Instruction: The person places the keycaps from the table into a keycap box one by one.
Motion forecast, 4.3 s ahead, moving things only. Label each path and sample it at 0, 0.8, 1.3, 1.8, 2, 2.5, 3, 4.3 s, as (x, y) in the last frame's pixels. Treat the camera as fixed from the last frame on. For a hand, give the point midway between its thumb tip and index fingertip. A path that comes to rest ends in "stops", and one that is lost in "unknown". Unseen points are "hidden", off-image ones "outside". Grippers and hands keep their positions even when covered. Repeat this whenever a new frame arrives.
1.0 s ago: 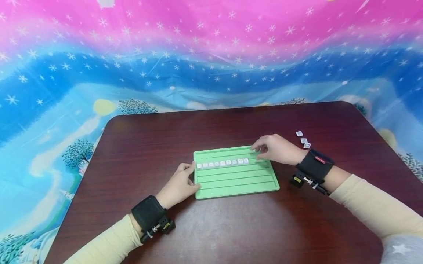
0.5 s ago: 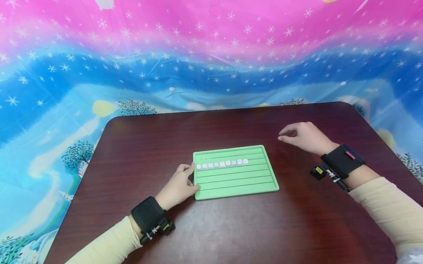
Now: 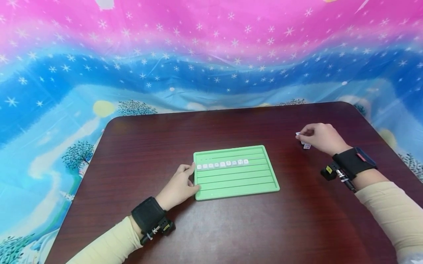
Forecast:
white keycap: (307, 147) (306, 147) (306, 146) (308, 144) (308, 144) (311, 145) (306, 146) (289, 149)
right hand: (301, 139) (308, 146) (308, 147) (308, 146) (309, 146) (310, 146) (307, 148) (291, 151)

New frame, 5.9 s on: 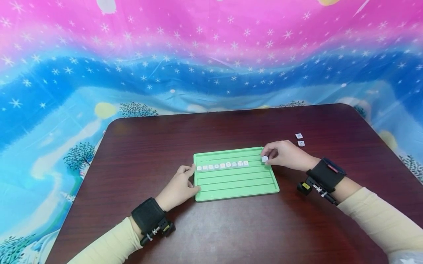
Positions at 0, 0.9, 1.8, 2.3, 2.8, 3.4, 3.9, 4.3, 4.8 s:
white keycap: (264, 159) (254, 160) stops
right hand: (266, 161) (256, 163) (253, 166) (254, 164) (264, 153) (284, 142) (302, 141) (304, 143) (300, 143)

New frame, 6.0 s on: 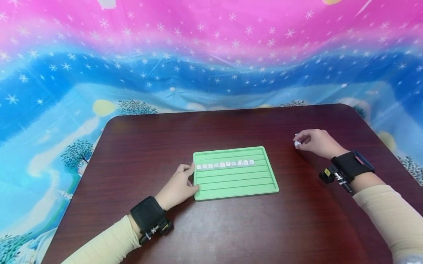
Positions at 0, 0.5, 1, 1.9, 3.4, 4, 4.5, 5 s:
white keycap: (297, 144) (294, 144) (290, 147) (284, 150) (275, 151) (272, 153) stops
right hand: (298, 144) (295, 144) (292, 149) (286, 152) (275, 155) (273, 155) stops

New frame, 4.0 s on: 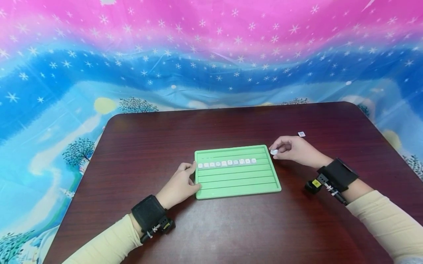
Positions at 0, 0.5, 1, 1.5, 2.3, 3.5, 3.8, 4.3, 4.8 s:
white keycap: (274, 152) (273, 152) (272, 153) (268, 155) (263, 157) (260, 160) stops
right hand: (275, 154) (274, 154) (273, 156) (270, 157) (265, 160) (261, 163) (261, 163) (262, 163) (272, 152)

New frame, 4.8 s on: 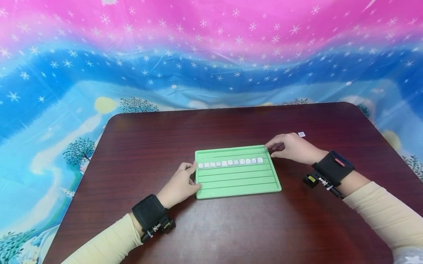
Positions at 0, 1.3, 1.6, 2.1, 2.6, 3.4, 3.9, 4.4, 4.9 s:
white keycap: (301, 134) (301, 134) (302, 134) (301, 135) (301, 135) (296, 139) (292, 141) (288, 143) (286, 145)
right hand: (272, 152) (304, 134) (303, 133) (303, 133) (302, 135) (297, 141) (292, 144) (288, 146) (285, 148)

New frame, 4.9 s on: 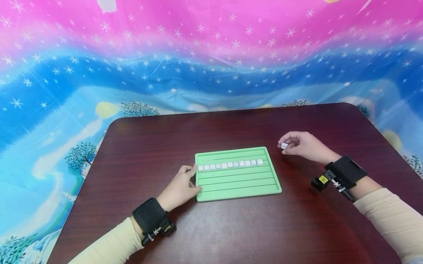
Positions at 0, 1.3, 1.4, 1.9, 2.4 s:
white keycap: (284, 146) (269, 159) (269, 159) (265, 161) (265, 161)
right hand: (284, 149) (270, 161) (270, 161) (267, 164) (266, 165)

